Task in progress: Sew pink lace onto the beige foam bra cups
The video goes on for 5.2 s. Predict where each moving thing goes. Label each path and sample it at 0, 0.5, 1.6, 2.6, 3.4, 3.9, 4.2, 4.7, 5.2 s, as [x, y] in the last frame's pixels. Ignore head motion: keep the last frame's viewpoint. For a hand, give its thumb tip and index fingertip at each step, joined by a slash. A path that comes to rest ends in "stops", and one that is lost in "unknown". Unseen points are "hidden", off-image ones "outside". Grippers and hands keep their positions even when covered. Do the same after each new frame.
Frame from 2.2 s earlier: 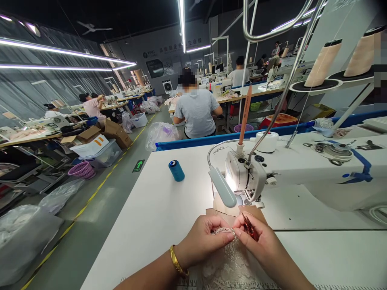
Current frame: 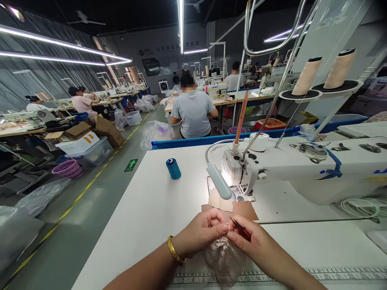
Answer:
pink lace bra cup: [225, 256] [237, 251] [230, 245] [226, 245] [225, 250] [226, 248] [229, 244] stops
thread snips: [240, 229] [259, 216] [250, 217] [248, 227] [253, 249] [244, 250] [256, 241] [247, 251] [256, 239]
left hand: [232, 228]/[224, 228] [237, 287]/[234, 267] [233, 225]/[225, 232] [233, 224]/[229, 228] [224, 229]/[223, 234] [227, 226]/[223, 235] [222, 224]/[222, 234] [229, 228]/[225, 237] [224, 227]/[224, 238]
right hand: [229, 227]/[236, 238] [248, 210]/[252, 224] [241, 212]/[241, 228] [235, 221]/[236, 224] [237, 244]/[241, 252] [241, 241]/[226, 240] [247, 235]/[241, 239] [245, 238]/[235, 243] [246, 234]/[245, 241]

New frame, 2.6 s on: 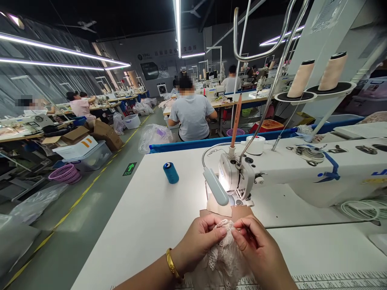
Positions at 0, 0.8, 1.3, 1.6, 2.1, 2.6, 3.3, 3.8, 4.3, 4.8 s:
pink lace bra cup: [224, 254] [223, 259] [224, 257] [228, 252] [227, 252] [230, 251] [232, 254] [229, 250] [222, 249] [220, 246]
thread snips: [247, 234] [252, 258] [243, 259] [255, 248] [246, 260] [255, 247] [244, 236] [252, 231] [238, 246] [237, 236]
left hand: [231, 231]/[227, 235] [222, 236]/[221, 242] [225, 233]/[221, 243] [219, 231]/[219, 242] [226, 235]/[223, 245] [222, 234]/[222, 246] [225, 253]/[228, 265] [229, 262]/[229, 270] [218, 226]/[217, 236] [214, 222]/[217, 232]
right hand: [233, 227]/[234, 230] [235, 252]/[240, 260] [240, 249]/[224, 248] [246, 243]/[239, 246] [244, 246]/[233, 252] [244, 241]/[243, 249] [228, 234]/[236, 247] [239, 225]/[248, 241] [236, 237]/[228, 238] [232, 238]/[227, 225]

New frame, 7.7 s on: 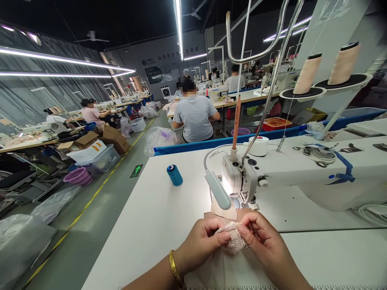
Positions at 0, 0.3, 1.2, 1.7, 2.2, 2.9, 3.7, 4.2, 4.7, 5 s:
pink lace bra cup: [232, 250] [230, 245] [228, 244] [225, 247] [225, 251] [224, 256] [224, 255] [226, 257] [223, 259] [212, 246]
thread snips: [255, 234] [251, 229] [257, 232] [252, 239] [247, 239] [250, 243] [255, 242] [255, 246] [249, 255] [258, 249]
left hand: [234, 236]/[229, 246] [231, 229]/[229, 237] [227, 220]/[222, 227] [227, 222]/[220, 227] [229, 226]/[223, 231] [228, 229]/[223, 233] [224, 224]/[222, 226] [225, 236]/[225, 236] [226, 228]/[220, 239] [216, 213]/[210, 226]
right hand: [240, 224]/[243, 234] [237, 223]/[236, 222] [241, 225]/[243, 228] [234, 229]/[238, 243] [234, 233]/[236, 245] [238, 237]/[238, 254] [237, 240]/[241, 254] [234, 241]/[226, 248] [235, 248]/[229, 262] [234, 273]/outside

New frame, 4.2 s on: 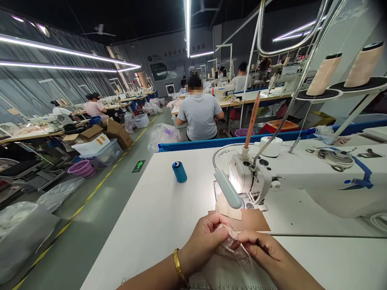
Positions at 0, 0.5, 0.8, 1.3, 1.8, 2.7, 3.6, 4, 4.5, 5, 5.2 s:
pink lace bra cup: [232, 255] [229, 257] [217, 243] [230, 245] [212, 220] [232, 229] [231, 230] [237, 252] [238, 262] [238, 255] [238, 255]
thread snips: [262, 246] [256, 255] [265, 249] [280, 239] [298, 248] [281, 239] [276, 237] [271, 239] [253, 226] [258, 220] [259, 219]
left hand: [231, 235]/[230, 234] [233, 226]/[226, 237] [222, 211]/[215, 223] [236, 233]/[234, 227] [214, 199]/[210, 203] [223, 212]/[223, 212] [225, 216]/[218, 206] [231, 236]/[236, 219] [237, 241]/[230, 238] [237, 236]/[227, 227] [237, 236]/[231, 229]
right hand: [241, 240]/[231, 246] [242, 247]/[234, 260] [240, 272]/outside [260, 226]/[253, 245] [273, 239]/[279, 256] [258, 229]/[253, 237] [256, 223]/[251, 235] [249, 227]/[244, 238] [236, 221]/[242, 235] [238, 221]/[239, 223] [238, 222]/[240, 223]

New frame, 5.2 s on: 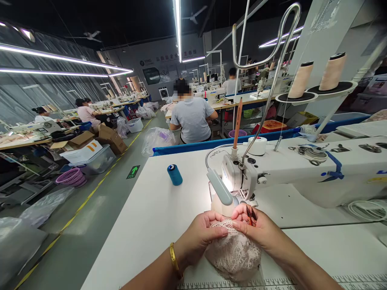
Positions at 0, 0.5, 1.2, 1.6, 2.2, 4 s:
pink lace bra cup: [233, 251] [234, 250] [248, 263] [238, 238] [235, 238] [237, 229]
thread snips: [251, 215] [250, 214] [263, 231] hidden hidden [248, 219]
beige fabric scrap: [224, 206] [224, 206] [224, 206] [221, 202] [206, 192] [203, 191]
left hand: [231, 232]/[226, 227] [229, 229]/[228, 228] [243, 263]/[234, 256] [224, 225]/[222, 217] [213, 206]/[210, 212] unknown
right hand: [232, 219]/[234, 221] [231, 218]/[234, 218] [240, 235]/[244, 236] [238, 210]/[239, 214] [240, 211]/[240, 217] [256, 220]/[232, 204]

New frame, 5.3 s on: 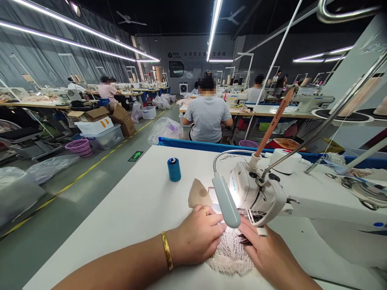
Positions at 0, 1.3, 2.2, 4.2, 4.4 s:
pink lace bra cup: [229, 248] [230, 248] [234, 245] [230, 239] [229, 234]
thread snips: [245, 239] [245, 239] [256, 241] [248, 254] [248, 250]
right hand: [254, 242]/[232, 216] [252, 238]/[232, 218] [258, 235]/[244, 226] [251, 247]/[233, 236] [251, 245]/[231, 229]

